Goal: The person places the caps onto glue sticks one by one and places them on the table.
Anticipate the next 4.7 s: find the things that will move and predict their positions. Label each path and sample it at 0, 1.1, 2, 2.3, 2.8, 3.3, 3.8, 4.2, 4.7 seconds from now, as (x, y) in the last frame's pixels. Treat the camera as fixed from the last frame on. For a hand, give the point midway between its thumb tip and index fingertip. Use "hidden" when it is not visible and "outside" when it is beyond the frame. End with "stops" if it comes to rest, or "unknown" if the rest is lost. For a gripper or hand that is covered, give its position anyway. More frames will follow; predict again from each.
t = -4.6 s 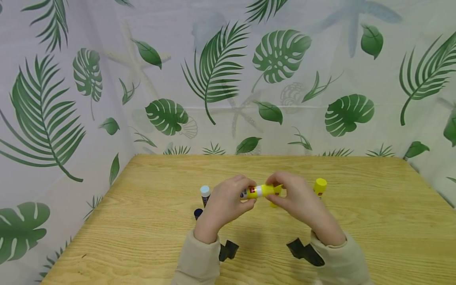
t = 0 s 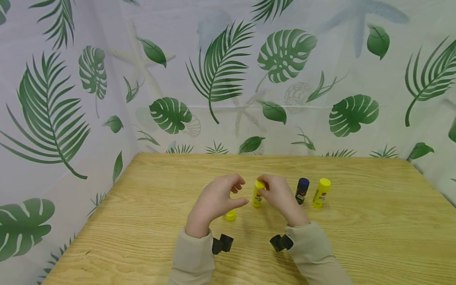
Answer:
left hand: (252, 189) (251, 189) (248, 188) (246, 187) (244, 186) (239, 186) (238, 187) (238, 189) (234, 188)

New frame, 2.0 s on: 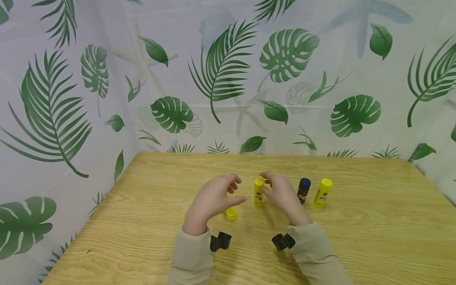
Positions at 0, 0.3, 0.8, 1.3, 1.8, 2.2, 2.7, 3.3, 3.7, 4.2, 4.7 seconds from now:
yellow glue stick: hidden (225, 205) (225, 205) (225, 205) (225, 205) (225, 205) (226, 203) (227, 203) (228, 203) (228, 201) (229, 197)
left hand: (249, 188) (248, 187) (245, 186) (240, 186) (239, 187) (239, 189) (235, 187) (235, 191) (234, 191) (235, 191) (236, 187)

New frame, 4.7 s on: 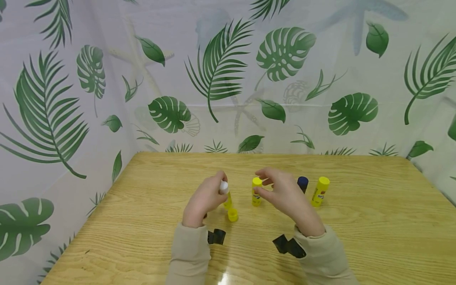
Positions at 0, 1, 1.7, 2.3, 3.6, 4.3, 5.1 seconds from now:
yellow glue stick: (226, 196) (222, 181) (223, 177) (226, 179) (228, 180) (235, 183) (239, 186)
yellow glue stick cap: (233, 215) (233, 215) (232, 214) (233, 218) (246, 201) (259, 184) (259, 182)
left hand: (234, 186) (232, 173) (233, 173) (236, 176) (238, 178) (244, 181) (247, 184)
right hand: (259, 179) (240, 197) (237, 209) (238, 214) (248, 197) (260, 181) (261, 180)

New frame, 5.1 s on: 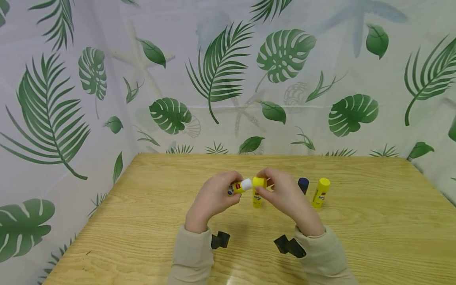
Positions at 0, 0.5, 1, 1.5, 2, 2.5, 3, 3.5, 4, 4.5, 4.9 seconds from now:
yellow glue stick: (239, 187) (241, 187) (241, 188) (241, 188) (242, 189) (244, 190) (247, 190) (244, 186) (241, 192) (240, 198) (240, 198)
yellow glue stick cap: (259, 183) (261, 181) (268, 176) (260, 182) (257, 185) (256, 186) (258, 186) (254, 182) (241, 182) (239, 185) (238, 186)
right hand: (261, 181) (263, 178) (268, 173) (264, 179) (262, 182) (261, 185) (264, 184) (262, 178) (270, 179) stops

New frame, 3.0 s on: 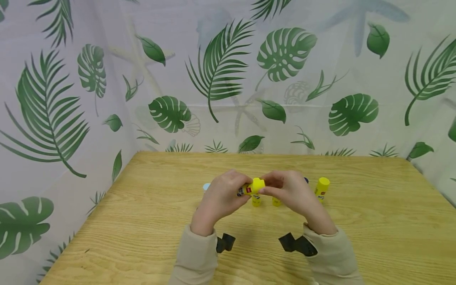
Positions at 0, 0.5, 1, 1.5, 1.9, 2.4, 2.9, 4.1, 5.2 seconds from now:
yellow glue stick: (247, 189) (244, 185) (240, 191) (239, 197) stops
yellow glue stick cap: (257, 185) (254, 181) (241, 181) (239, 184) stops
dark blue glue stick: (207, 188) (207, 188) (207, 188) (207, 188) (207, 188) (207, 188) (207, 188) (207, 188) (211, 196)
left hand: (256, 186) (254, 180) (249, 182) (248, 185) (248, 186) (248, 186) (247, 182) (218, 180) (219, 188)

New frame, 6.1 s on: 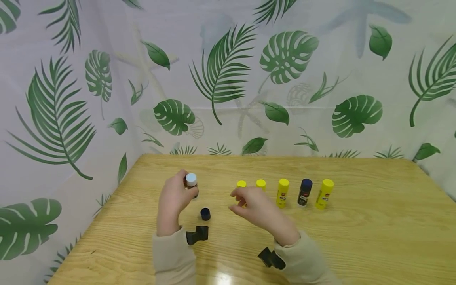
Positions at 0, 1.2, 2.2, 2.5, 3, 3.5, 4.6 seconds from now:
dark blue glue stick: (192, 186) (186, 188) (195, 187) (205, 185) (217, 186) (225, 188) (235, 192)
dark blue glue stick cap: (205, 214) (204, 216) (212, 219) (223, 213) (242, 200) (242, 194) (249, 187)
left hand: (204, 181) (198, 182) (206, 182) (215, 183) (226, 185) (233, 186) (247, 187)
right hand: (237, 197) (207, 211) (220, 214) (229, 209) (244, 197) (245, 191) (253, 185)

